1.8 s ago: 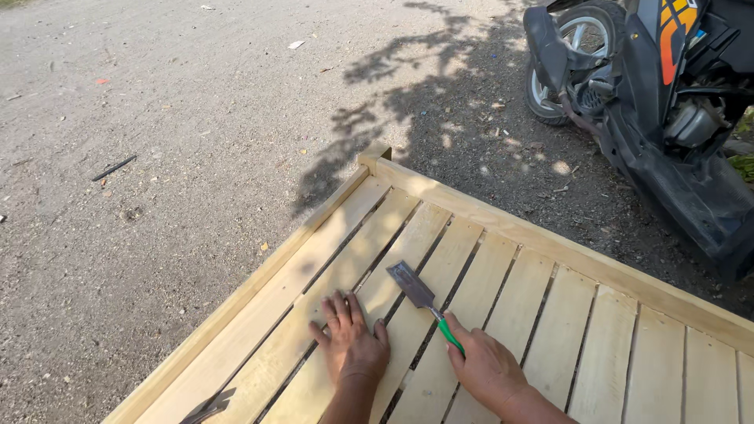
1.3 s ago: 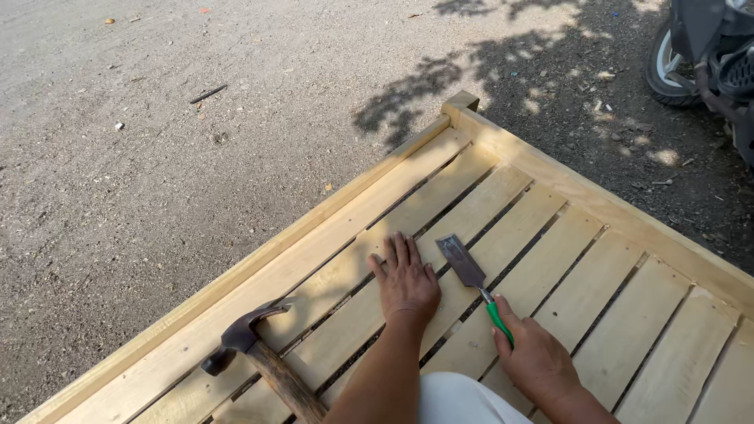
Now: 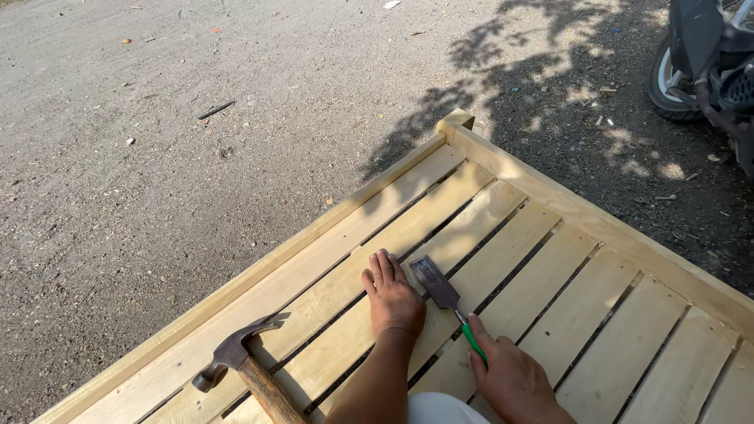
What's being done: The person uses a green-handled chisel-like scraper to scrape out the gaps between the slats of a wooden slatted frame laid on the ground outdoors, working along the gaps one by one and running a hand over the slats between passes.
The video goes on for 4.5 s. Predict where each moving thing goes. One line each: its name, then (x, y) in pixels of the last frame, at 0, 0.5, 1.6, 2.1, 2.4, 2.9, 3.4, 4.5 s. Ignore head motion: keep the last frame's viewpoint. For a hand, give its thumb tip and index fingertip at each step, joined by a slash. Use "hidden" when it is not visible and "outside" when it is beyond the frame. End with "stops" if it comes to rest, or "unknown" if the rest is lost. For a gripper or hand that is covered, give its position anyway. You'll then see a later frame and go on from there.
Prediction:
green-handled chisel scraper: (455, 310) (446, 302) (477, 290) (482, 267) (491, 279) (495, 264) (504, 264) (507, 269)
left hand: (405, 287)/(387, 256) (402, 286)/(387, 256) (417, 284)/(405, 256) (427, 284)/(410, 255) (430, 285)/(411, 258) (460, 270)/(442, 241) (460, 271)/(440, 242) (455, 272)/(436, 243)
right hand: (475, 357)/(475, 321) (467, 349)/(468, 314) (490, 332)/(498, 300) (492, 307)/(501, 280) (501, 318)/(507, 288) (509, 304)/(514, 277) (520, 303)/(521, 274) (521, 303)/(523, 276)

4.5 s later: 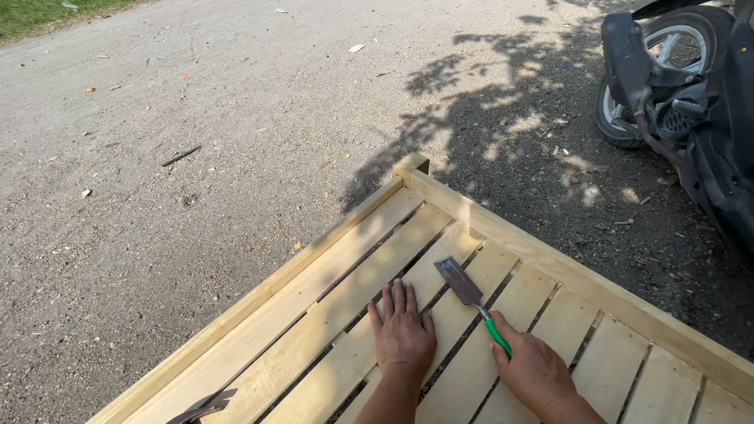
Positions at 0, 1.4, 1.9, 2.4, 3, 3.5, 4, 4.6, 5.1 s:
green-handled chisel scraper: (478, 305) (473, 299) (471, 293) (474, 290) (482, 282) (480, 272) (487, 276) (494, 270) (497, 269)
right hand: (494, 341)/(495, 311) (488, 335)/(489, 303) (491, 330)/(490, 301) (491, 325)/(490, 295) (495, 321)/(497, 293) (488, 311)/(495, 286) (500, 309)/(502, 281) (517, 300)/(513, 274) (519, 300)/(515, 274)

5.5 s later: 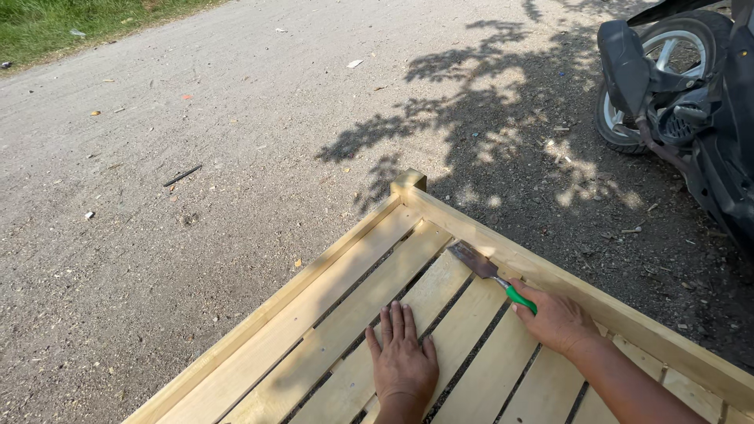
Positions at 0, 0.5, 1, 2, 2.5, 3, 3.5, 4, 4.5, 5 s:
green-handled chisel scraper: (495, 278) (502, 292) (501, 284) (491, 281) (491, 282) (500, 290) (498, 295) (493, 286) stops
right hand: (518, 309)/(514, 281) (524, 322)/(520, 293) (527, 317)/(523, 289) (510, 314)/(510, 285) (511, 316)/(510, 289) (521, 322)/(519, 293) (520, 328)/(518, 299) (514, 321)/(513, 293) (508, 318)/(509, 291) (506, 319)/(506, 289)

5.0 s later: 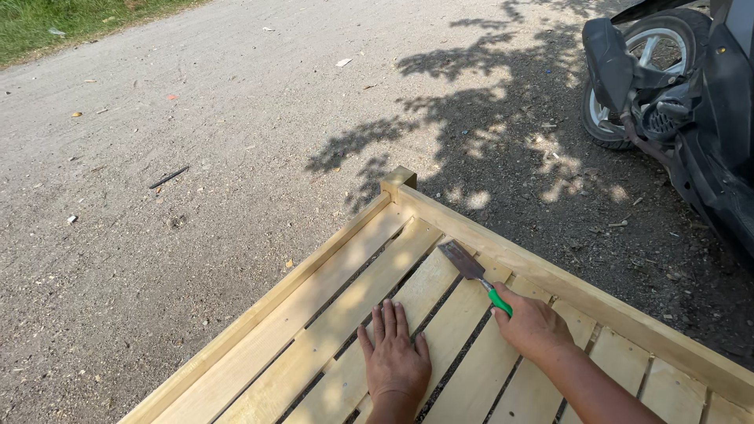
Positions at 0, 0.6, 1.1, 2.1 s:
green-handled chisel scraper: (481, 279) (485, 306) (491, 314) (476, 285)
right hand: (497, 314)/(497, 285) (503, 345)/(504, 314) (509, 352)/(510, 322) (491, 319)/(494, 289)

